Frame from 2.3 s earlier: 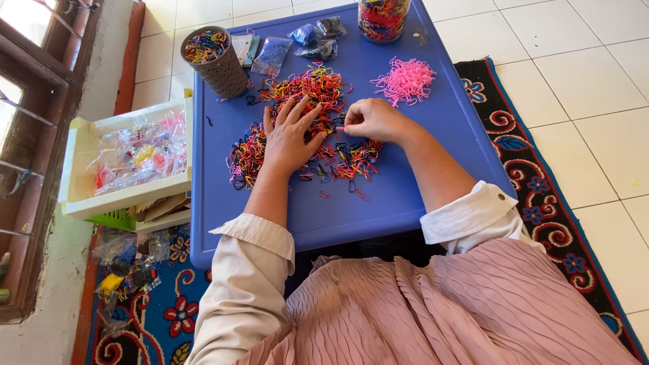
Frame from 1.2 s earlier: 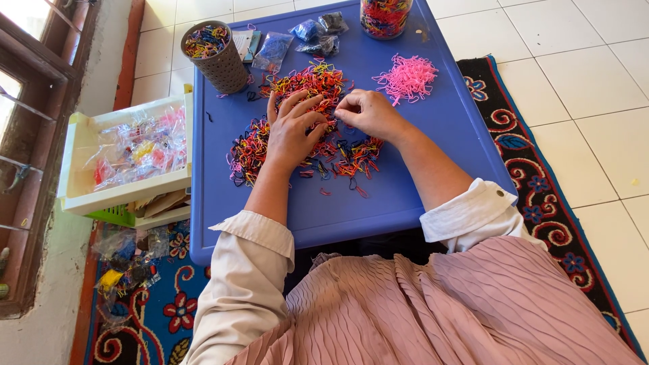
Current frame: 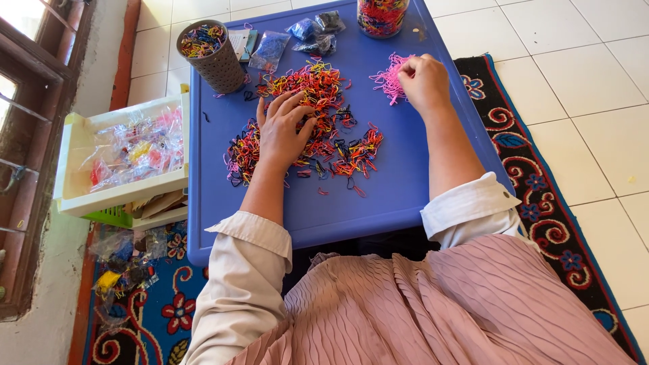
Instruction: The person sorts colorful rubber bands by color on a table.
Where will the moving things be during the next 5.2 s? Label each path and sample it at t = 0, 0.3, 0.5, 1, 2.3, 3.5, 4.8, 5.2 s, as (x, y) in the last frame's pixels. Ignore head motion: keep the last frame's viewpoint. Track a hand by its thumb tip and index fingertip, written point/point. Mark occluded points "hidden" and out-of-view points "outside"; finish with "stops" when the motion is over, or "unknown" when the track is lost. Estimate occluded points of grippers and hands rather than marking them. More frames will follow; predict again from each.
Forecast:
pile of mixed-color rubber bands: (307, 123) (307, 123) (307, 123) (307, 123) (313, 127) (306, 130) (317, 138) (316, 140)
left hand: (315, 118)/(315, 112) (315, 120)/(315, 112) (315, 119)/(314, 113) (291, 102)/(290, 99) (317, 107)/(308, 85) (268, 92)/(274, 84) (315, 115)/(317, 109) (321, 118)/(322, 109)
right hand: (404, 72)/(399, 74) (409, 70)/(400, 72) (386, 102)/(387, 108) (362, 149)/(372, 155) (332, 99)/(327, 82) (302, 113)/(296, 95) (358, 120)/(354, 119) (331, 112)/(326, 111)

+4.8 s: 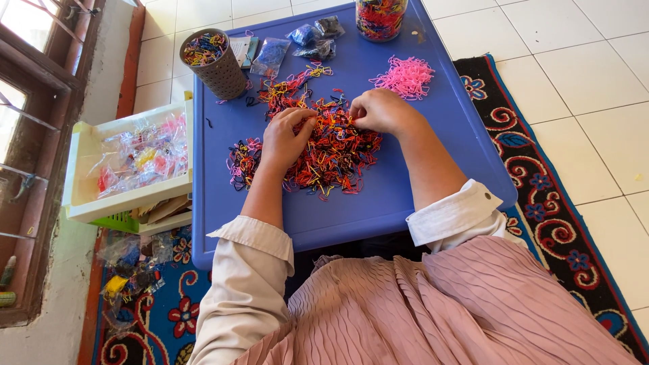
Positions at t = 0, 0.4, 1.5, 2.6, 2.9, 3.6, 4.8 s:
pink rubber band: hidden hidden hidden (331, 122) (325, 114) (385, 75) hidden
left hand: (313, 120)/(316, 114) (319, 122)/(321, 114) (320, 126)/(320, 117) (319, 126)/(320, 118) (321, 127)/(321, 114) (302, 116)/(303, 111) (296, 104)/(304, 99)
right hand: (357, 124)/(353, 122) (329, 116)/(324, 115) (349, 115)/(344, 113) (335, 125)/(332, 122) (328, 116)/(328, 114) (386, 76)/(382, 70) (323, 99)/(316, 98)

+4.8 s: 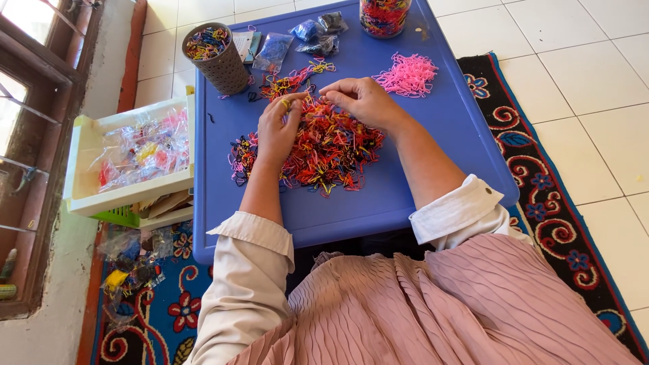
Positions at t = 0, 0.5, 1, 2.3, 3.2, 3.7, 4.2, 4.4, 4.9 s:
pink rubber band: hidden hidden hidden (316, 106) (326, 105) (322, 109) (392, 65) (395, 61) hidden
left hand: (299, 101)/(307, 95) (299, 114)/(303, 111) (305, 121)/(308, 118) (314, 114)/(312, 112) (308, 112)/(306, 111) (306, 117)/(304, 117) stops
right hand: (326, 95)/(319, 94) (334, 111)/(331, 110) (331, 113)/(329, 112) (318, 106)/(315, 102) (331, 109)/(327, 106) (324, 110)/(320, 109) (395, 65)/(391, 67) (399, 61)/(394, 62) (357, 105)/(355, 106)

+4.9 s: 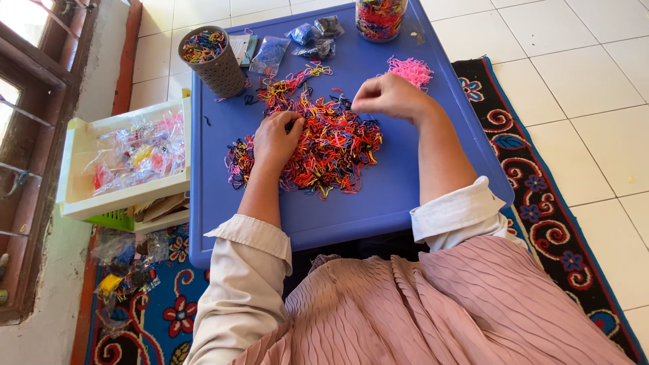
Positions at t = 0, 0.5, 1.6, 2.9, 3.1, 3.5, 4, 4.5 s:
left hand: (301, 119)/(300, 119) (302, 119)/(301, 117) (328, 136)/(327, 122) (322, 123)/(317, 120) (322, 120)/(319, 119) (321, 119)/(317, 120) (317, 118)/(315, 121) (293, 117)/(290, 108)
right hand: (354, 109)/(352, 109) (334, 145)/(334, 136) (340, 131)/(338, 130) (331, 122)/(320, 109) (330, 123)/(322, 113) (318, 127)/(314, 116) (319, 119)/(316, 117) (322, 116)/(315, 119)

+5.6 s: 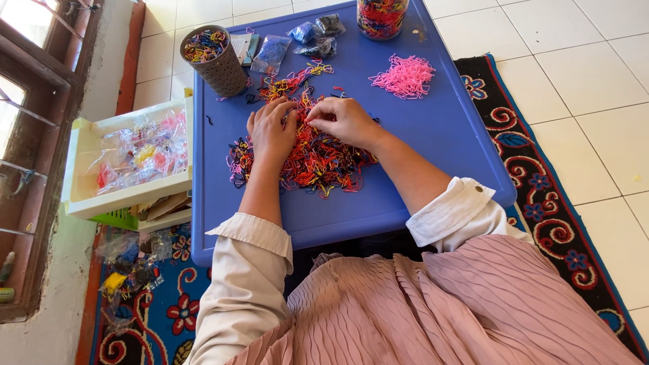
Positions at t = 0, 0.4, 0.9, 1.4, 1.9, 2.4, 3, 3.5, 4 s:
pinch of pink rubber bands: (307, 121) (310, 111) (329, 98) (320, 102) (312, 107) (390, 71) hidden hidden hidden
left hand: (293, 112)/(295, 105) (316, 115)/(312, 120) (303, 113)/(301, 115) (325, 118)/(319, 109) (315, 114)/(312, 115) (300, 112)/(298, 118) (293, 108)/(292, 114) (285, 104)/(282, 107) (308, 109)/(308, 104)
right hand: (310, 122)/(308, 122) (314, 116)/(311, 116) (331, 93)/(328, 93) (322, 101)/(319, 98) (315, 108)/(313, 106) (394, 70)/(389, 73) (385, 76)/(389, 83) (326, 152)/(340, 166) (340, 105)/(338, 101)

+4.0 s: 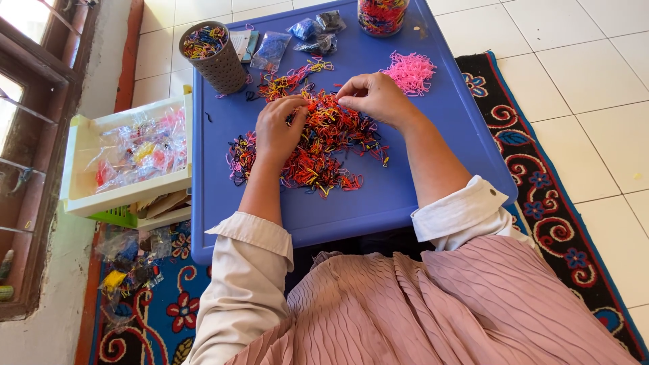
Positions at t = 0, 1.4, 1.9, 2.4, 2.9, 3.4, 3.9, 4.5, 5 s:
left hand: (307, 108)/(308, 103) (293, 102)/(299, 101) (294, 103)/(301, 99) (311, 106)/(308, 102) (308, 109)/(309, 112) (307, 107)/(307, 110) (306, 105)/(306, 109) (295, 109)/(293, 95) (313, 116)/(310, 104)
right hand: (340, 104)/(338, 100) (325, 119)/(321, 117) (304, 133)/(305, 131) (315, 113)/(312, 108) (314, 110)/(306, 106) (315, 110)/(308, 102) (321, 99)/(313, 98) (323, 102)/(323, 98) (318, 111)/(318, 106)

